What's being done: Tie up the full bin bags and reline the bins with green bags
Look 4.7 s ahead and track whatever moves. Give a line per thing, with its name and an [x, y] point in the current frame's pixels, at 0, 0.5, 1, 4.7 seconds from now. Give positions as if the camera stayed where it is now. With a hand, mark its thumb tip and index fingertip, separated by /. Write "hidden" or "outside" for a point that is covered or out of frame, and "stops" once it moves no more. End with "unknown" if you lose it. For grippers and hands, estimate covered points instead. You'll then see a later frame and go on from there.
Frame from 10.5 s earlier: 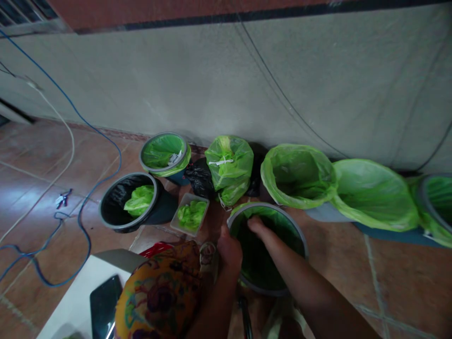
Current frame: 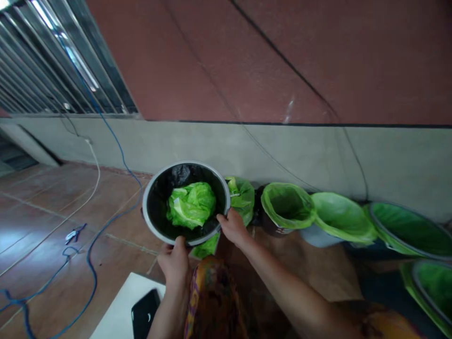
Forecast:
dark bin with black bag and green waste: [187, 204] [264, 252] [271, 258] [271, 261]
grey bin rim ring: [186, 202] [278, 259] [284, 261] [393, 231]
right hand: [219, 214]/[221, 216] [292, 275]/[286, 276] [293, 279]/[295, 283] [293, 291]/[297, 294]

